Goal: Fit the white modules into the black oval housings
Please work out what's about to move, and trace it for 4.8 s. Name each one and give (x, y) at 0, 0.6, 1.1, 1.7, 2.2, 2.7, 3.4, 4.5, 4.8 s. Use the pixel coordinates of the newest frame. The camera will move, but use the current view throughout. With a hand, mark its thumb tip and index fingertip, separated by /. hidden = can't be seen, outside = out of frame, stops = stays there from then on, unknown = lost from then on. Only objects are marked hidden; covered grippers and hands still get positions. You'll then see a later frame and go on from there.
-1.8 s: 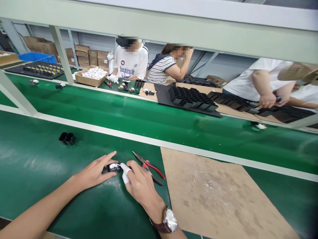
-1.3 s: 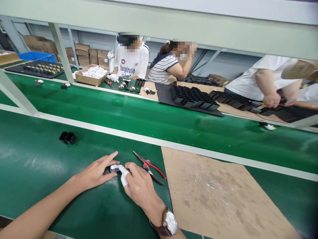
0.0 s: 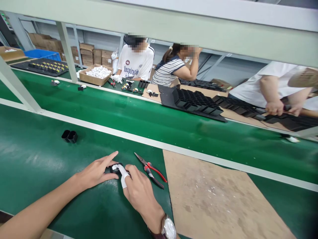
metal tweezers: (123, 168) (122, 169) (120, 168) (121, 167) (120, 168) (119, 169) (119, 169) (121, 168) (129, 163)
left hand: (116, 175)/(118, 151) (115, 174)/(118, 151) (114, 170)/(117, 152) (114, 169)/(118, 151) (113, 168)/(117, 151) (114, 167)/(118, 151) (113, 166)/(118, 151) (115, 169)/(118, 152) (115, 172)/(117, 160)
right hand: (130, 176)/(124, 179) (131, 176)/(127, 181) (130, 177)/(126, 182) (130, 176)/(126, 181) (130, 178)/(124, 182) (128, 179)/(120, 174) (128, 178)/(123, 179) (130, 177)/(123, 171) (136, 170)/(130, 160)

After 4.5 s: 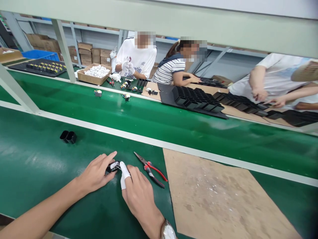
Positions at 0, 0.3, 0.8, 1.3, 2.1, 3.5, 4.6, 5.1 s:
metal tweezers: (120, 168) (128, 163) (131, 162) (130, 161) (130, 164) (119, 169) (124, 168) (125, 170)
left hand: (114, 169)/(116, 152) (114, 173)/(116, 160) (115, 178)/(118, 161) (114, 179)/(118, 161) (116, 176)/(117, 167) (112, 167)/(119, 158) stops
right hand: (129, 177)/(122, 171) (135, 170)/(129, 160) (127, 177)/(117, 176) (130, 176)/(118, 172) (138, 172)/(132, 168) (131, 178)/(123, 180) (133, 175)/(125, 165) (133, 175)/(126, 176)

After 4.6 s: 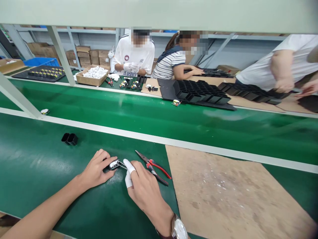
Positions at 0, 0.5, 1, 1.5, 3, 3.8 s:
black oval housing with fitted white module: (112, 165) (112, 167) (112, 171) (108, 172) (116, 165) (111, 166)
metal tweezers: (124, 167) (125, 169) (128, 166) (119, 163) (130, 161) (129, 159)
left hand: (115, 167)/(118, 158) (115, 167)/(119, 159) (117, 175)/(119, 169) (117, 177)/(118, 171) (115, 175)/(118, 170) (113, 174)/(118, 165)
right hand: (134, 173)/(125, 164) (133, 174)/(127, 175) (139, 171)/(130, 163) (122, 178)/(114, 171) (143, 175)/(134, 172) (138, 167)/(131, 165)

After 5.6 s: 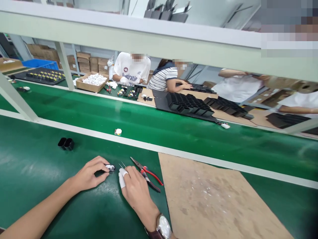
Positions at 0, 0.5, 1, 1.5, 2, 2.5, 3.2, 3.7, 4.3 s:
black oval housing with fitted white module: (107, 169) (122, 142) (145, 133) stops
metal tweezers: (124, 169) (140, 177) stops
white round module: (118, 132) (118, 132) (118, 132) (109, 136) (107, 162) (110, 165) (108, 166) (115, 172) (119, 167)
black oval housing: (69, 144) (69, 144) (69, 144) (69, 144) (69, 144) (68, 143) (103, 159) (102, 162) (103, 171)
left hand: (107, 170)/(108, 171) (107, 138)/(103, 131) (129, 132)/(128, 124) (131, 146)/(129, 135) (99, 169)/(101, 153) (70, 148)/(68, 146) (107, 163)/(105, 163) (105, 172)/(106, 150) (105, 186)/(110, 163)
right hand: (125, 176)/(121, 176) (108, 194)/(109, 192) (105, 192)/(110, 191) (137, 176)/(134, 172) (117, 180)/(117, 170) (115, 177)/(114, 165) (120, 178)/(115, 169) (120, 177)/(115, 167) (124, 173)/(122, 162)

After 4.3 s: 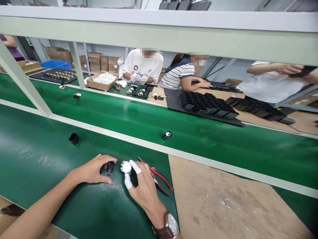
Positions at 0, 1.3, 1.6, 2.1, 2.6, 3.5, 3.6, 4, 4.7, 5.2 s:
white round module: (126, 167) (118, 172) (117, 171) (118, 172) (121, 172) (119, 171) (119, 171) (119, 171) (119, 172) (116, 172)
black oval housing: (110, 168) (113, 170) (112, 170) (112, 170) (111, 170) (112, 170) (112, 169) (112, 170) (113, 171) (106, 161)
left hand: (112, 183)/(117, 161) (117, 177)/(122, 164) (117, 178)/(122, 163) (118, 179)/(122, 163) (116, 177)/(121, 161) (117, 178)/(121, 162) (117, 178)/(121, 162) (118, 179)/(122, 163) (119, 181)/(124, 165) (110, 167)/(113, 153)
right hand: (131, 172)/(129, 160) (125, 178)/(121, 163) (126, 177)/(122, 164) (126, 177)/(122, 164) (126, 179)/(123, 166) (127, 180)/(123, 165) (127, 179)/(123, 167) (126, 179)/(122, 174) (126, 179)/(120, 177) (125, 179)/(120, 167)

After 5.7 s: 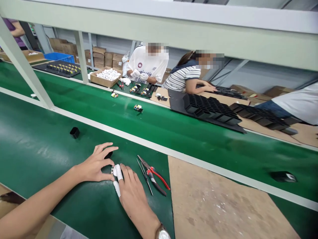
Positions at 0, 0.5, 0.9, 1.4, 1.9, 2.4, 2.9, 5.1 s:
left hand: (114, 178)/(114, 167) (113, 174)/(113, 168) (112, 174)/(113, 168) (112, 174)/(112, 168) (112, 174)/(112, 169) (110, 174)/(112, 169) (110, 174)/(112, 169) (107, 185)/(113, 185)
right hand: (120, 181)/(116, 172) (116, 184)/(115, 167) (120, 186)/(115, 169) (119, 180)/(118, 168) (118, 177)/(115, 167) (115, 175)/(116, 161) (115, 181)/(113, 169) (122, 176)/(118, 163)

